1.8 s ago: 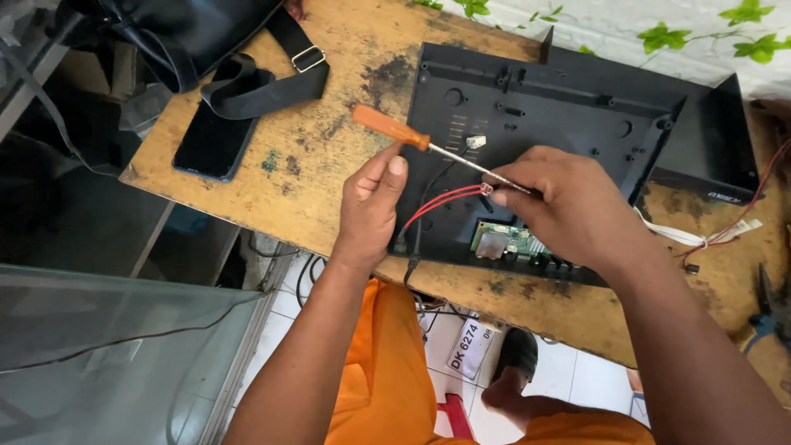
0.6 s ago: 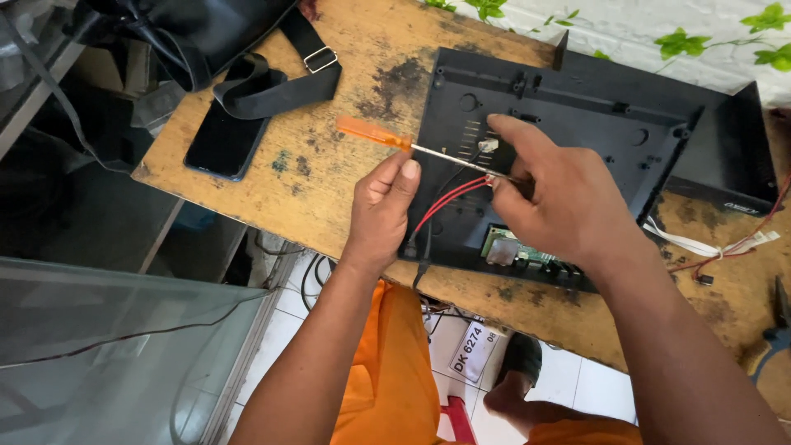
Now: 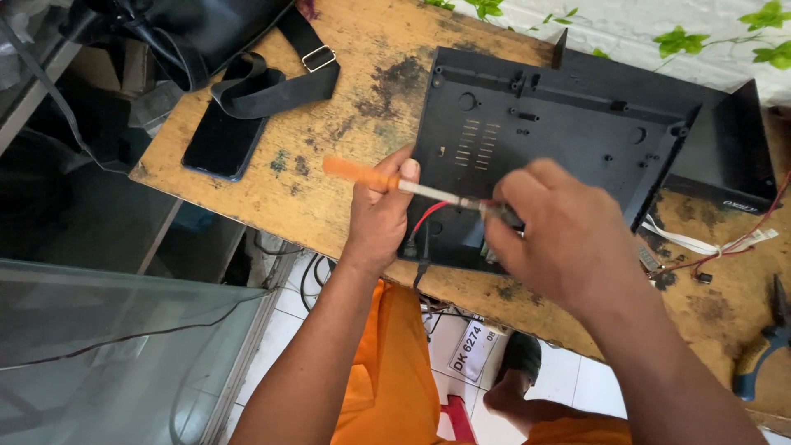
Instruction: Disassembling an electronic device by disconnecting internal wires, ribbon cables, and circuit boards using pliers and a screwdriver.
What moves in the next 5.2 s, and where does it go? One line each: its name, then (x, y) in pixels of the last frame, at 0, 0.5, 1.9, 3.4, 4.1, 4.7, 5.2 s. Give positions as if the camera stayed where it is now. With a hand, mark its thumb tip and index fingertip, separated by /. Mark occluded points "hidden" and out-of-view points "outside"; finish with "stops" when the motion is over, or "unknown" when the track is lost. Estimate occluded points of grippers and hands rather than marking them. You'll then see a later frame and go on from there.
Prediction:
orange-handled screwdriver: (405, 185) (414, 212) (444, 240) (586, 237) (583, 239) (582, 237) (584, 232)
black plastic device casing with green board: (546, 167) (550, 170) (551, 175) (557, 180) (564, 179) (564, 175) (549, 173)
left hand: (414, 166)/(422, 146) (416, 166)/(418, 146) (432, 161)/(430, 142) (494, 243)/(492, 163) (516, 240)/(493, 157) (511, 242)/(511, 183) (500, 243)/(486, 196)
right hand: (490, 213)/(507, 210) (487, 260)/(491, 241) (505, 294)/(503, 259) (600, 305)/(607, 310) (598, 306)/(604, 309) (600, 305)/(604, 305) (603, 300)/(607, 294)

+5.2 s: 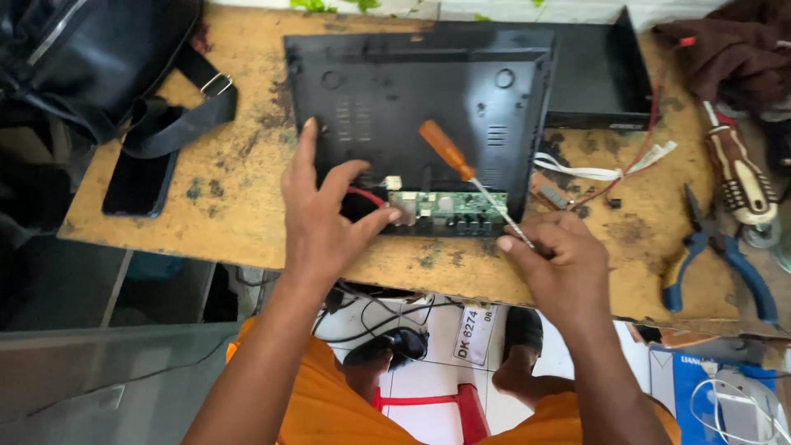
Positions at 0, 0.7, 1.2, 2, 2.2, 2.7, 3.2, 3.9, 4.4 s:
orange-handled screwdriver: (475, 182) (590, 150) (551, 140) (601, 161) (631, 164) (530, 141) (487, 132) stops
black plastic device casing with green board: (420, 133) (412, 132) (394, 129) (385, 136) (380, 133) (410, 138) stops
brown circuit board with white ribbon cable: (550, 194) (550, 194) (537, 188) (565, 200) (571, 199) (490, 177) (455, 181) stops
left hand: (395, 210)/(367, 168) (390, 208)/(357, 166) (378, 205)/(346, 161) (367, 203)/(337, 160) (362, 203)/(332, 161) (381, 209)/(356, 162) (381, 208)/(362, 165) (383, 196)/(367, 142) (384, 191)/(388, 160)
right hand: (506, 242)/(510, 236) (592, 227)/(596, 223) (560, 207)/(567, 205) (621, 235)/(637, 218) (635, 243)/(656, 225) (560, 209)/(571, 190) (525, 198)/(530, 176) (517, 199)/(524, 180) (525, 205)/(533, 178)

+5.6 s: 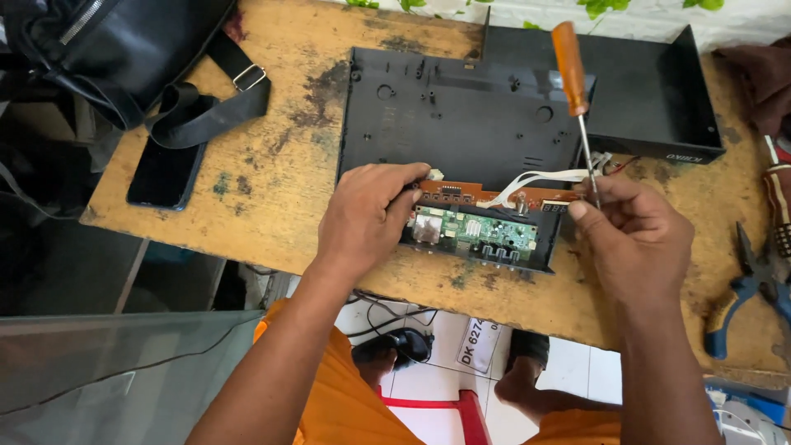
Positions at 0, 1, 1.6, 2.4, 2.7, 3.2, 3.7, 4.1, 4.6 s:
orange-handled screwdriver: (581, 119) (577, 103) (514, 125) (618, 97) (758, 97) (733, 170) (692, 206) (677, 222) (635, 326)
black plastic device casing with green board: (462, 156) (462, 156) (462, 156) (462, 156) (462, 156) (462, 156) (462, 156) (468, 158) (441, 127)
brown circuit board with white ribbon cable: (497, 198) (482, 182) (475, 179) (483, 186) (492, 183) (491, 183) (465, 156) stops
left hand: (413, 193)/(425, 169) (395, 177)/(402, 145) (408, 192)/(414, 160) (431, 198)/(429, 143) (430, 198)/(430, 152) (427, 194)/(428, 157) (366, 160)/(352, 127) (352, 156)/(359, 144) (332, 149)/(336, 132)
right hand: (574, 204)/(586, 185) (562, 193)/(583, 176) (542, 187)/(547, 175) (600, 184)/(574, 190) (632, 185)/(610, 184) (590, 201)/(593, 203) (565, 218)/(574, 217) (564, 226)/(565, 206) (540, 228)/(543, 221)

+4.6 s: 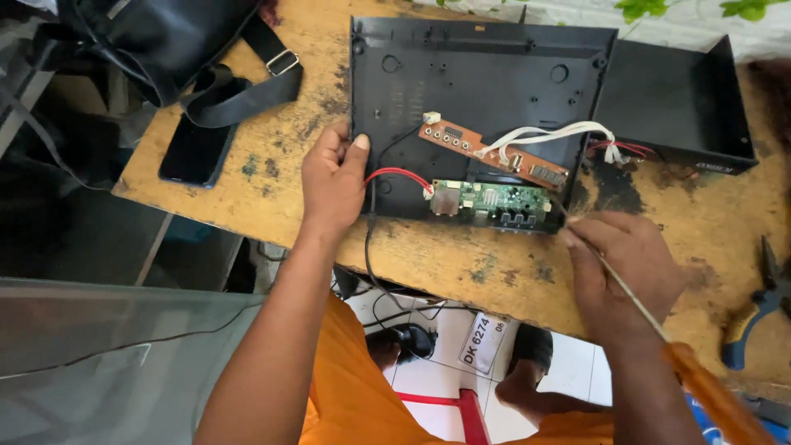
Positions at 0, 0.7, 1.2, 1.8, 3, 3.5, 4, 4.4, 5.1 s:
orange-handled screwdriver: (658, 331) (707, 336) (706, 330) (708, 224) (685, 230) (720, 270) (660, 294) (593, 289) (556, 277)
black plastic device casing with green board: (475, 124) (478, 120) (483, 121) (483, 121) (487, 120) (486, 119) (487, 115) (489, 113) (483, 111)
left hand: (363, 139)/(368, 123) (366, 138)/(369, 118) (368, 142)/(353, 118) (367, 142)/(365, 116) (372, 144)/(367, 116) (372, 144)/(367, 118) (368, 145)/(364, 120) (368, 147)/(360, 131) (362, 149)/(361, 128)
right hand: (566, 230)/(569, 223) (581, 219)/(581, 219) (589, 221)/(588, 214) (595, 201)/(608, 168) (582, 199)/(583, 177) (579, 219)/(580, 207) (497, 218)/(493, 210) (457, 206)/(453, 197) (436, 204)/(440, 199)

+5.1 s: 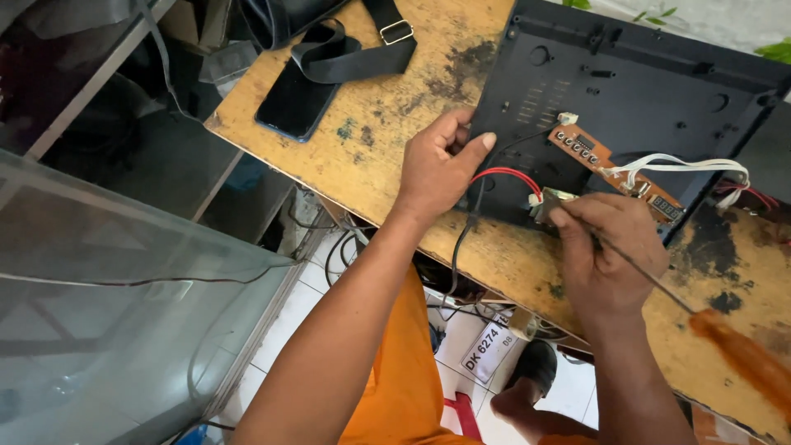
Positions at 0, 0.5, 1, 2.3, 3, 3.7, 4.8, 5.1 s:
orange-handled screwdriver: (690, 311) (720, 313) (698, 332) (706, 323) (647, 321) (638, 329) (644, 252) outside
right hand: (562, 209)/(564, 206) (575, 222)/(581, 206) (570, 213)/(575, 208) (566, 214)/(567, 214) (553, 214)/(552, 215) (568, 212)/(569, 197) (605, 309)/(615, 278) (781, 336)/outside

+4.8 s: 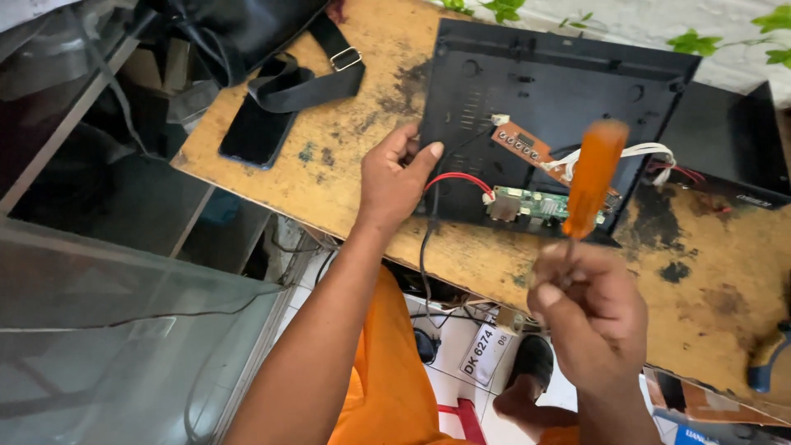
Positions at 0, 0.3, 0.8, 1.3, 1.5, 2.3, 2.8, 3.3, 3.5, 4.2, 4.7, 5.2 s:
orange-handled screwdriver: (575, 235) (724, 281) (747, 353) (762, 354) (746, 344) (708, 345) (711, 331) (717, 333) (724, 333) (738, 324) (741, 317) (737, 340)
right hand: (548, 292)/(553, 262) (694, 296)/(723, 255) outside/(788, 337) outside (771, 360)/(783, 349) (705, 356)/(748, 337) (721, 349)/(765, 330) (706, 342)/(790, 333) (723, 343)/(790, 320) (732, 334)/outside (734, 321)/outside (726, 331)/(750, 326)

